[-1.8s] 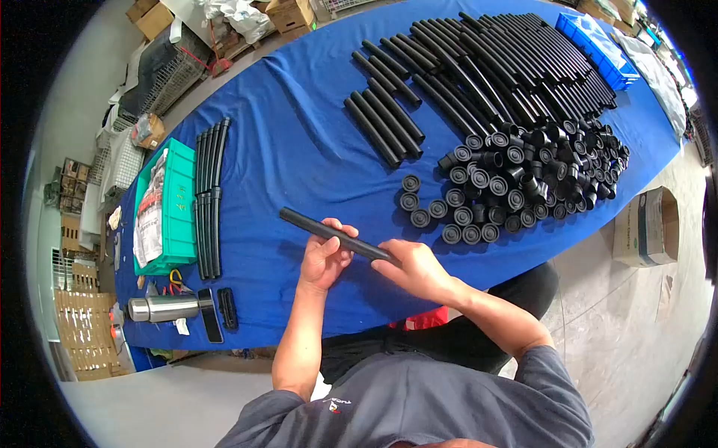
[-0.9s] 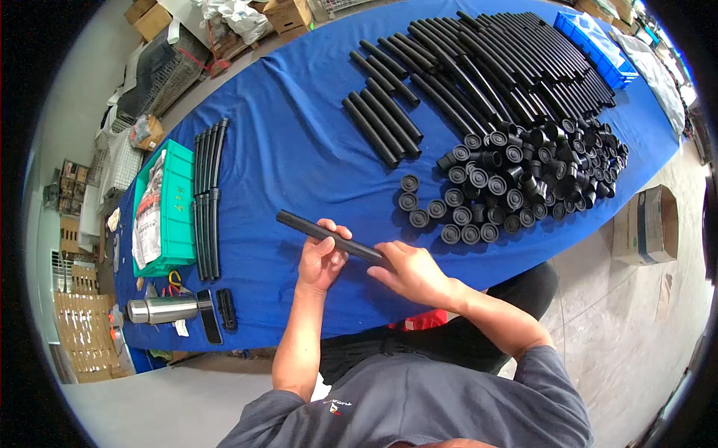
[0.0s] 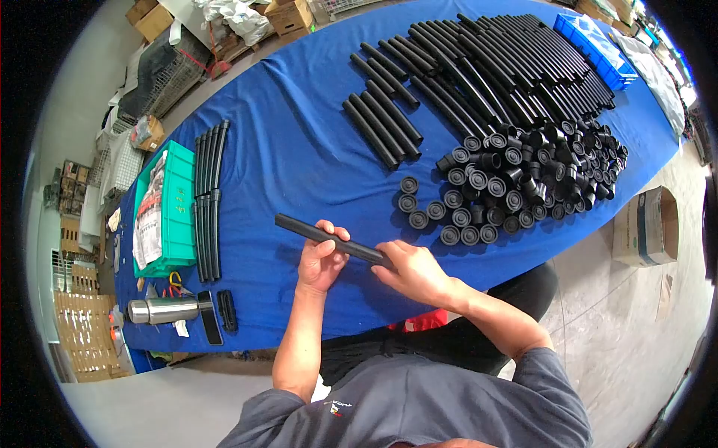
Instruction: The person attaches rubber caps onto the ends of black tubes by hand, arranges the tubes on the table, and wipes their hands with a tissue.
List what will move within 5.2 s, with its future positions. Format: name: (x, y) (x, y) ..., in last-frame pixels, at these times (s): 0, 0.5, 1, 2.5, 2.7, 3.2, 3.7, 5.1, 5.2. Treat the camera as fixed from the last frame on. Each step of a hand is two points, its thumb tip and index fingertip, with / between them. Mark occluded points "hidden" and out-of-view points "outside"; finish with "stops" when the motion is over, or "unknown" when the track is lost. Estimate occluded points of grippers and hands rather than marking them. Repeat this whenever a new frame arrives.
black tube with rubber cap: (335, 242) (335, 243) (337, 244) (324, 267) (256, 218) (220, 222) (219, 224) (228, 234) (228, 234)
left hand: (329, 243)/(328, 228) (328, 243)/(327, 230) (328, 244)/(328, 230) (311, 269)/(313, 254) (258, 239)/(247, 228) (228, 235)/(218, 236) (226, 236)/(213, 234) (442, 167)/(448, 154) (445, 170)/(453, 154)
right hand: (373, 269)/(382, 257) (371, 272)/(384, 263) (373, 274)/(378, 257) (367, 285)/(367, 249) (367, 291)/(370, 236) (364, 299)/(363, 255) (363, 300)/(362, 258) (376, 315)/(383, 296) (376, 317)/(385, 297)

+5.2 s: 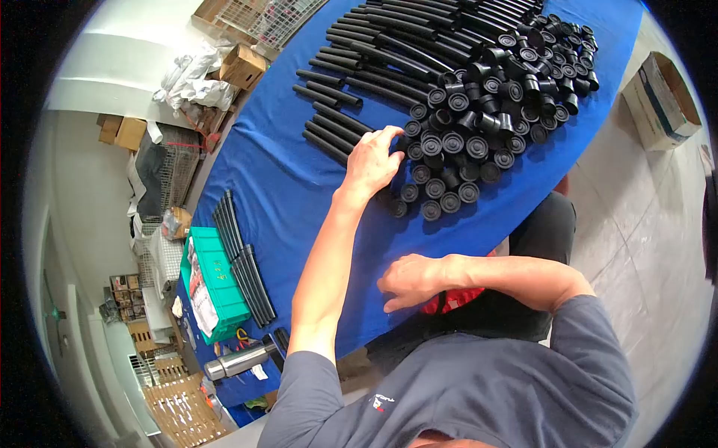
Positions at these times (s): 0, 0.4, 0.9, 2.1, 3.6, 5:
black tube: (333, 152) (333, 152) (333, 152) (320, 178) (371, 311) (329, 311)
black rubber cap: (403, 142) (397, 144) (343, 243) hidden (370, 238) (370, 238)
left hand: (400, 152)/(400, 132) (395, 151)/(393, 128) (340, 254)/(331, 232) (328, 175)/(308, 159) (362, 329)/(361, 311) (311, 326)/(312, 298)
right hand: (390, 311)/(397, 290) (390, 311)/(395, 290) (359, 269)/(361, 239) (389, 259)/(365, 237) (380, 321)/(362, 312) (374, 315)/(365, 307)

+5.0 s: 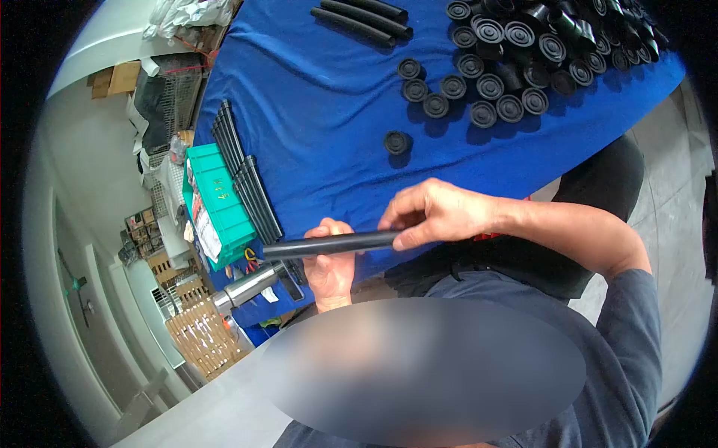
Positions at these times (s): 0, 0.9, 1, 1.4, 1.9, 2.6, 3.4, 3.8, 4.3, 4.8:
black tube: (340, 243) (388, 231) (387, 233) (385, 236) (334, 245) (393, 236) (386, 222) (382, 228) (382, 226) (369, 195)
left hand: (318, 262)/(318, 223) (389, 253)/(379, 227) (386, 253)/(381, 230) (377, 247)/(387, 231) (329, 261)/(336, 219) (392, 256)/(387, 233) (388, 243)/(384, 219) (380, 239)/(387, 226) (385, 244)/(377, 217) (370, 221)/(372, 223)
right hand: (399, 249)/(388, 235) (399, 246)/(382, 224) (400, 246)/(382, 227) (398, 244)/(382, 226) (402, 253)/(392, 241) (402, 255)/(380, 232) (394, 234)/(384, 216) (398, 238)/(391, 211) (394, 234)/(387, 209) (395, 207)/(395, 182)

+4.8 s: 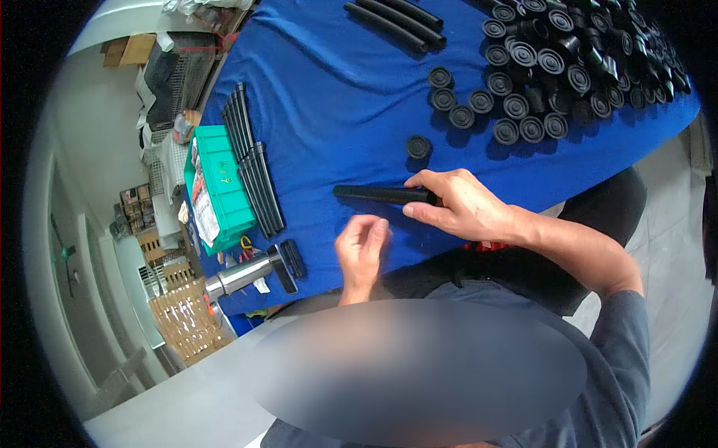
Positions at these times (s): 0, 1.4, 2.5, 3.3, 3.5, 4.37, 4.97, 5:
black tube: (388, 195) (349, 176) (349, 172) (365, 182) (363, 185) (363, 185) (365, 190) (365, 190)
black rubber cap: (418, 147) (428, 157) (425, 162) hidden hidden hidden hidden hidden
left hand: (382, 222)/(383, 223) (385, 170)/(366, 158) (383, 168)/(370, 157) (347, 187)/(344, 170) (350, 192)/(347, 174) stops
right hand: (414, 210)/(414, 186) (418, 173)/(414, 151) (413, 185)/(412, 157) (417, 193)/(419, 170) (415, 200)/(414, 175) (416, 199)/(417, 178) (412, 205)/(420, 186) (413, 205)/(420, 187)

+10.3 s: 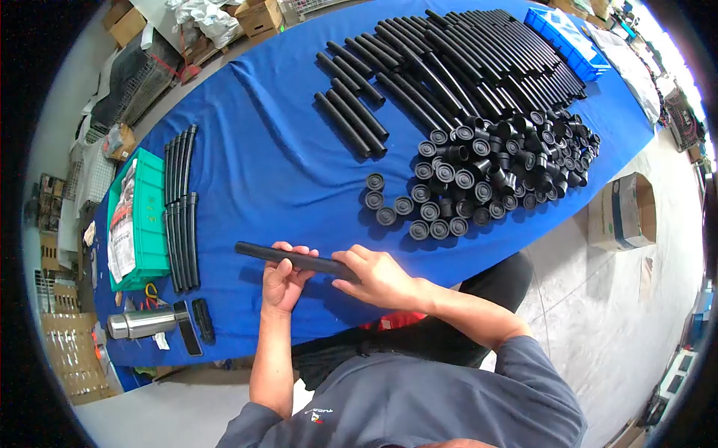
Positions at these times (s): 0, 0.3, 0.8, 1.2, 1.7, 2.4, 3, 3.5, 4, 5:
black tube: (298, 260) (299, 261) (299, 261) (300, 262) (300, 261) (303, 265) (321, 267) (317, 264) stops
left hand: (287, 263)/(288, 247) (294, 268)/(291, 248) (295, 266)/(292, 249) (293, 266)/(290, 248) (291, 266)/(289, 247) (296, 271)/(298, 283) (320, 260)/(318, 254) (305, 257)/(308, 249) stops
right hand: (338, 283)/(337, 257) (338, 281)/(338, 264) (345, 282)/(337, 258) (340, 285)/(335, 259) (341, 281)/(340, 268) (347, 275)/(342, 262) (350, 276)/(351, 264) (355, 277)/(349, 254) (346, 277)/(339, 248) (348, 277)/(345, 256)

